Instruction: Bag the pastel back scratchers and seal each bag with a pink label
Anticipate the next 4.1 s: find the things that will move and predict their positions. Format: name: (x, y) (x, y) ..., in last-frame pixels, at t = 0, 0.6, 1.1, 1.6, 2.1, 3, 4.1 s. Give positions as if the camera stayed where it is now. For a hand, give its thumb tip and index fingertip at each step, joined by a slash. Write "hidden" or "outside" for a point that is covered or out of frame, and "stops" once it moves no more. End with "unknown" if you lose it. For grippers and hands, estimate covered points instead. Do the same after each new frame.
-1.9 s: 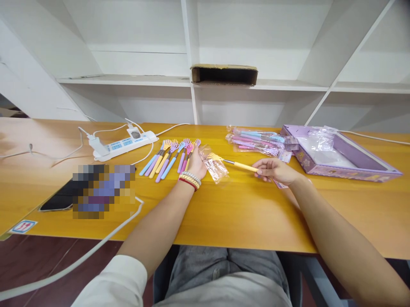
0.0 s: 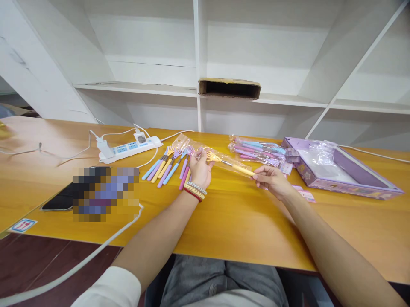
yellow back scratcher: (232, 165) (231, 166) (230, 165) (230, 164) (226, 161) (221, 162) (225, 172)
clear plastic bag: (210, 156) (212, 156) (214, 158) (216, 156) (217, 157) (217, 157) (224, 171)
left hand: (207, 152)/(202, 153) (212, 153)/(209, 155) (214, 154)/(211, 155) (216, 154)/(212, 154) (224, 157)/(221, 157) (221, 156)/(221, 156) (237, 176)/(233, 177)
right hand: (254, 178)/(255, 174) (249, 180)/(250, 176) (250, 178)/(249, 176) (250, 178)/(249, 177) (248, 179)/(247, 177) (243, 187)/(245, 168) (234, 200)/(232, 179)

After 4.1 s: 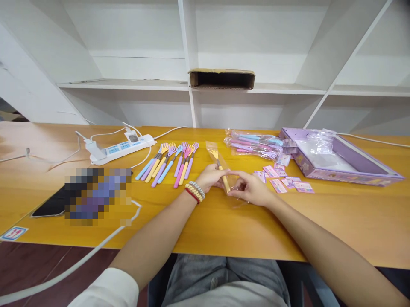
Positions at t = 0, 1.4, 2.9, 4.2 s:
clear plastic bag: (219, 166) (217, 176) (220, 169) (224, 170)
left hand: (232, 171)/(228, 172) (212, 176)/(218, 163) (229, 197)/(226, 198) (228, 183)/(219, 196)
right hand: (230, 196)/(227, 175) (236, 191)/(226, 182) (245, 201)/(231, 194) (235, 187)/(230, 181)

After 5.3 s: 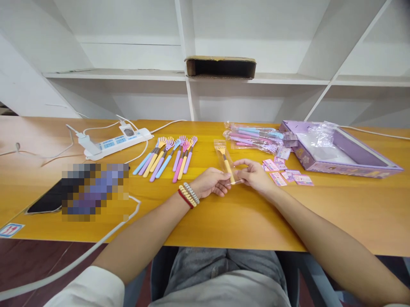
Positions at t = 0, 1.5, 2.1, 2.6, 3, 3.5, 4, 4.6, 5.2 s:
yellow back scratcher: (227, 165) (223, 166) (225, 167) (226, 165) (227, 164) (230, 164) (226, 176) (234, 197) (236, 204)
clear plastic bag: (225, 163) (222, 165) (224, 165) (225, 161) (225, 160) (229, 159) (225, 172) (233, 195) (234, 205)
left hand: (234, 175)/(230, 184) (234, 177)/(233, 180) (235, 183)/(235, 182) (235, 185)/(235, 182) (239, 187)/(236, 185) (239, 186)/(235, 183) (225, 166)/(221, 165) (235, 187)/(225, 177) (224, 169)/(222, 166)
right hand: (235, 173)/(233, 166) (234, 178)/(235, 176) (234, 183)/(230, 173) (233, 181)/(236, 188) (233, 184)/(239, 192) (235, 181)/(242, 192) (235, 195)/(243, 203) (237, 186)/(246, 192) (243, 169)/(236, 167)

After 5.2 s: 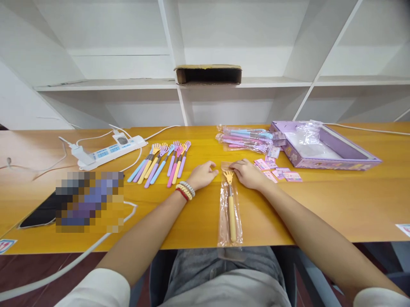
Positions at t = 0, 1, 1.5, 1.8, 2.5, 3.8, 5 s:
yellow back scratcher: (231, 205) (230, 209) (227, 212) stops
clear plastic bag: (229, 206) (229, 212) (225, 213) (225, 213) (224, 212) (225, 215) (226, 215)
pink label: (261, 165) (261, 165) (261, 165) (261, 164) (261, 164) (236, 159) (232, 164)
left hand: (218, 171)/(216, 168) (225, 170)/(228, 158) (229, 163)/(229, 162) (226, 161)/(227, 163) (223, 160)/(219, 158) (226, 159)/(222, 155) (231, 160)/(227, 155)
right hand: (236, 170)/(230, 169) (233, 170)/(230, 163) (236, 165)/(234, 156) (251, 160)/(247, 153) (258, 166)/(268, 167) (241, 161)/(238, 158) (241, 163)/(234, 161)

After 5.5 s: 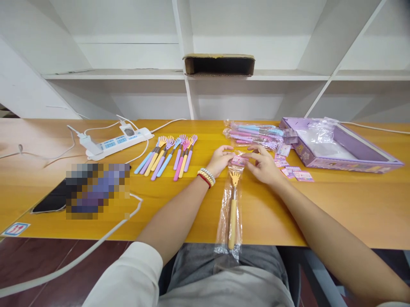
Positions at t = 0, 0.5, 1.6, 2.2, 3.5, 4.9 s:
left hand: (236, 155)/(233, 150) (238, 155)/(233, 151) (239, 158)/(240, 158) (238, 160)/(241, 159) (239, 164)/(240, 160) (240, 166)/(243, 158)
right hand: (247, 162)/(241, 158) (245, 165)/(239, 159) (244, 156)/(249, 168) (245, 160)/(249, 169) (252, 164)/(242, 164) (246, 167)/(243, 165)

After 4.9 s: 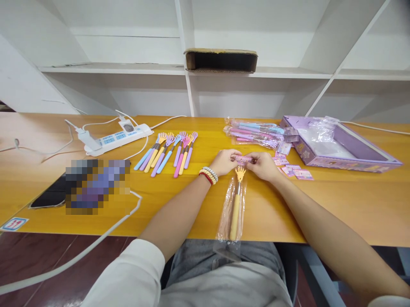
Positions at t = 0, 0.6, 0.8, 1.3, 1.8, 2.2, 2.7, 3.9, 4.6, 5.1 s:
yellow back scratcher: (237, 203) (242, 204) (243, 201) (244, 198) (241, 200) (238, 201) (230, 195) (224, 192) (224, 191) (223, 185)
clear plastic bag: (234, 206) (240, 208) (241, 204) (241, 199) (238, 202) (235, 200) (226, 194) (222, 191) (223, 189) (223, 184)
left hand: (240, 164)/(243, 156) (239, 163)/(244, 156) (236, 162)/(243, 153) (242, 158)/(247, 156) (218, 283)/(230, 284) (233, 258)/(244, 251) (218, 245)/(228, 231) (210, 221)/(210, 224) (210, 208)/(209, 201) (205, 207)/(211, 206)
right hand: (247, 165)/(243, 163) (248, 164)/(244, 163) (248, 162)/(245, 161) (251, 154)/(249, 152) (252, 158)/(250, 158) (253, 160)/(249, 159) (252, 161)/(248, 162) (253, 161)/(249, 161) (254, 160)/(250, 156) (255, 161)/(249, 156)

